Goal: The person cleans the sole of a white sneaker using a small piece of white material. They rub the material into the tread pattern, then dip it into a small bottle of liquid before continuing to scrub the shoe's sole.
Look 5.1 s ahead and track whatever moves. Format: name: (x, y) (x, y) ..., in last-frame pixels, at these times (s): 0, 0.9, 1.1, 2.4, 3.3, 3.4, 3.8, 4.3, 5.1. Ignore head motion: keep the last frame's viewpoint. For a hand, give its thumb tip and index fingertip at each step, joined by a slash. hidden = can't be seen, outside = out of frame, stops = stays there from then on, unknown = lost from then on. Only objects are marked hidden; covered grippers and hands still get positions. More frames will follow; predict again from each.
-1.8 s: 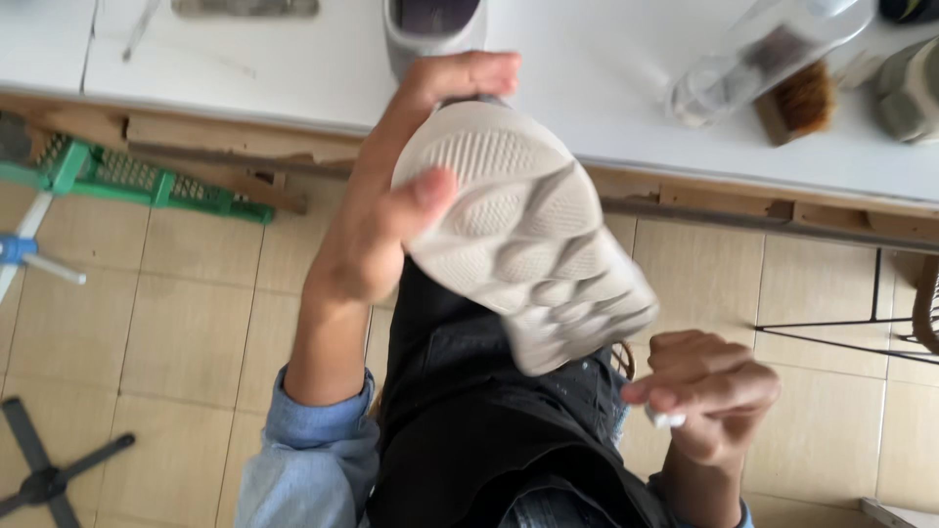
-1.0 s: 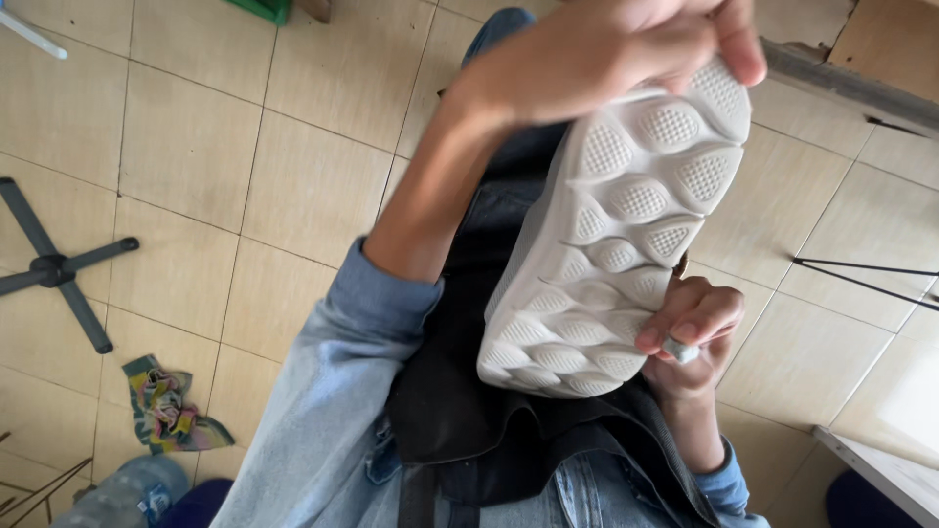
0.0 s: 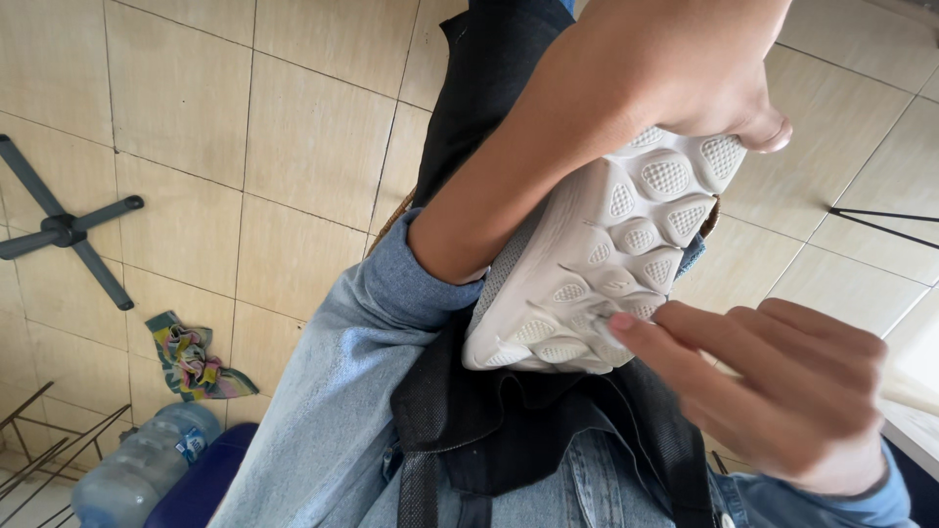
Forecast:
white sneaker: (609, 227) (612, 219) (607, 226) (594, 223) (611, 222) (611, 218) (616, 227) (629, 244) (602, 239)
small white cleaning wad on a thin metal pick: (606, 318) (595, 305) (647, 303) (615, 316) (676, 320) (652, 319) (667, 320) (640, 312) (596, 296)
left hand: (771, 142)/(710, 97) (770, 134)/(719, 81) (765, 131)/(743, 46) (721, 173)/(644, 109) (730, 197)/(668, 121) (730, 191)/(694, 94) (739, 192)/(702, 105) (763, 225)/(741, 121) (717, 151)/(746, 78)
right hand: (681, 324)/(626, 315) (643, 308)/(626, 310) (710, 332)/(666, 309) (659, 316)/(631, 319) outside/(677, 334) (684, 320)/(673, 319) (711, 374)/(688, 324) (697, 421)/(646, 317) (626, 301)/(613, 290)

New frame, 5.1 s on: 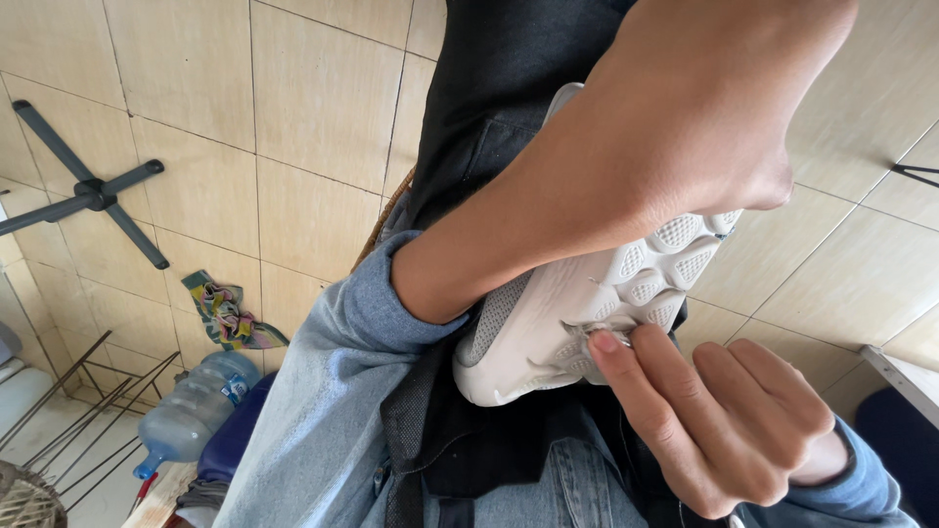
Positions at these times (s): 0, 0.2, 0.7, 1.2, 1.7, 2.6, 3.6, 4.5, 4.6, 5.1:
white sneaker: (609, 249) (603, 251) (605, 260) (602, 270) (622, 271) (612, 253) (693, 267) (701, 185) (698, 188) (660, 190)
small white cleaning wad on a thin metal pick: (590, 337) (589, 332) (648, 338) (615, 358) (636, 362) (636, 322) outside outside outside outside
left hand: (754, 149)/(799, 64) (734, 135)/(786, 53) (730, 136)/(833, 28) (738, 105)/(757, 91) (772, 176)/(841, 109) (763, 173)/(735, 93) outside outside outside outside
right hand: (623, 346)/(610, 332) (619, 341)/(607, 329) (716, 324)/(674, 335) (691, 367)/(642, 356) (679, 360)/(662, 356) (683, 320)/(660, 326) (896, 249)/(876, 240) outside outside (851, 153)/outside

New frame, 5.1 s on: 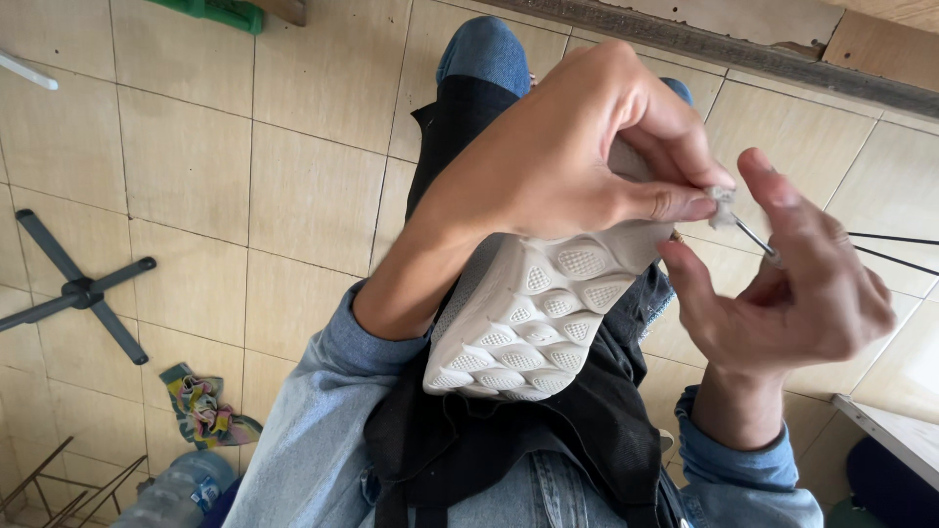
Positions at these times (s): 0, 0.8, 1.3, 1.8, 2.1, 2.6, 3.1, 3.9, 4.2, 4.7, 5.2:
white sneaker: (550, 279) (549, 306) (550, 319) (549, 321) (539, 321) (536, 327) (533, 324) (540, 316) (534, 319) stops
small white cleaning wad on a thin metal pick: (720, 207) (575, 326) (626, 350) (589, 332) (586, 340) (568, 344) (604, 373) (608, 347) (610, 337) (577, 336) (592, 324)
left hand: (725, 230)/(735, 210) (649, 243)/(659, 182) (640, 232)/(682, 194) (647, 249)/(680, 208) (631, 223)/(663, 193) (631, 217)/(665, 205) (663, 208)/(688, 202) (668, 210)/(696, 227) (631, 218)/(665, 210) (633, 214)/(652, 211) (631, 228)/(643, 202)
right hand: (676, 247)/(771, 185) (659, 318)/(593, 333) (677, 377)/(633, 335) (645, 335)/(604, 326) (608, 339)/(606, 339) (617, 355)/(587, 346) (665, 361)/(621, 367) (639, 337)/(628, 335) (653, 344)/(630, 326) (613, 325)/(594, 326) (668, 319)/(610, 321)

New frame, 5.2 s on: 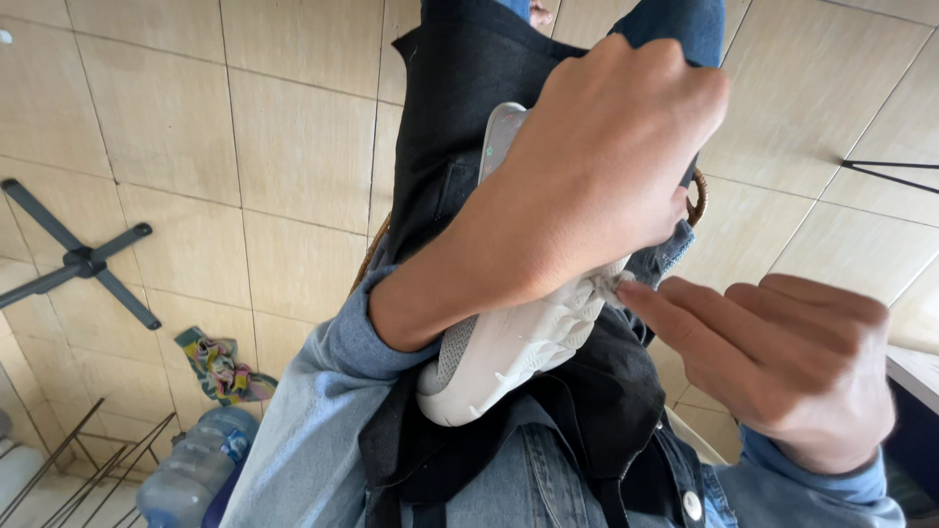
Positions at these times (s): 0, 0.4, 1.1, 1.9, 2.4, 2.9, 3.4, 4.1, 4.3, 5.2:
white sneaker: (536, 282) (532, 272) (531, 285) (520, 326) (536, 330) (552, 350) (558, 319) (569, 327) (567, 326) (601, 355)
small white cleaning wad on a thin metal pick: (609, 285) (588, 275) (666, 340) (631, 330) (612, 352) (666, 332) (633, 341) (649, 357) (678, 324) (887, 86)
left hand: (656, 167)/(672, 133) (673, 169)/(636, 155) (749, 173)/(737, 118) (646, 262)/(584, 216) (662, 280)/(625, 195) (699, 325)/(657, 247) (682, 273)/(652, 183) (697, 288)/(654, 210) (716, 304)/(689, 215) (689, 327)/(700, 240)
right hand: (700, 277)/(630, 281) (659, 261)/(612, 282) (783, 334)/(706, 338) (680, 314)/(660, 342) (664, 355)/(631, 355) (733, 329)/(688, 333) (698, 357)/(662, 337) (684, 371)/(674, 353) (736, 300)/(713, 324) (889, 108)/(890, 117)

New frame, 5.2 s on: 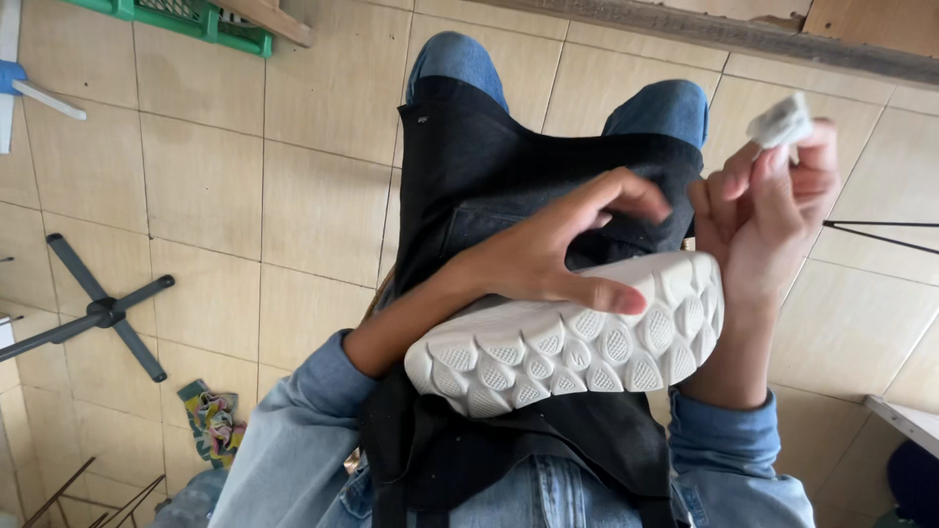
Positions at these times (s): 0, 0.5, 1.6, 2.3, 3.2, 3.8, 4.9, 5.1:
white sneaker: (569, 334) (579, 279) (567, 262) (586, 257) (596, 229) (579, 223) (591, 243) (584, 229)
small white cleaning wad on a thin metal pick: (779, 122) (702, 336) (604, 353) (608, 349) (597, 347) (643, 357) (597, 344) (577, 337)
left hand: (636, 301)/(647, 239) (586, 217)/(622, 155) (559, 248)/(570, 140) (584, 253)/(604, 144) (574, 237)/(583, 140) (535, 222)/(533, 121) (578, 222)/(588, 130) (569, 215)/(578, 122)
right hand: (785, 138)/(786, 144) (674, 317)/(727, 331) (678, 395)/(630, 344) (701, 370)/(631, 338) (652, 393)/(618, 353) (687, 357)/(669, 354) (640, 358)/(619, 335) (629, 345)/(598, 339)

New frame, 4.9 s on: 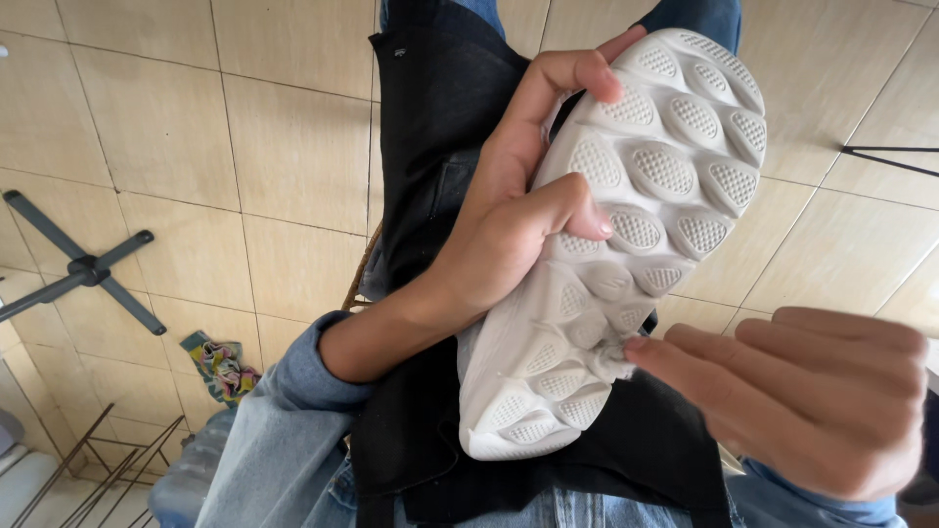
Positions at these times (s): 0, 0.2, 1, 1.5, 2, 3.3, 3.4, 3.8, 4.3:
white sneaker: (613, 246) (605, 229) (586, 230) (593, 225) (603, 238) outside (792, 131) (656, 270) (645, 337)
small white cleaning wad on a thin metal pick: (615, 356) (591, 348) (594, 359) (574, 346) (585, 360) (867, 190) (797, 274) (645, 386) (595, 428)
left hand: (597, 217)/(614, 95) (585, 208)/(601, 83) (572, 207)/(615, 136) (579, 209)/(617, 141) (586, 225)/(623, 161) outside (727, 65)/outside (619, 220)/(729, 87) (640, 274)/(716, 224)
right hand: (666, 376)/(641, 347) (653, 362)/(616, 350) (631, 325)/(612, 343) (622, 343)/(592, 344) (591, 351)/(600, 355) (834, 210)/(840, 211) (788, 268)/(799, 265) (708, 447)/(666, 390) (621, 435)/(623, 429)

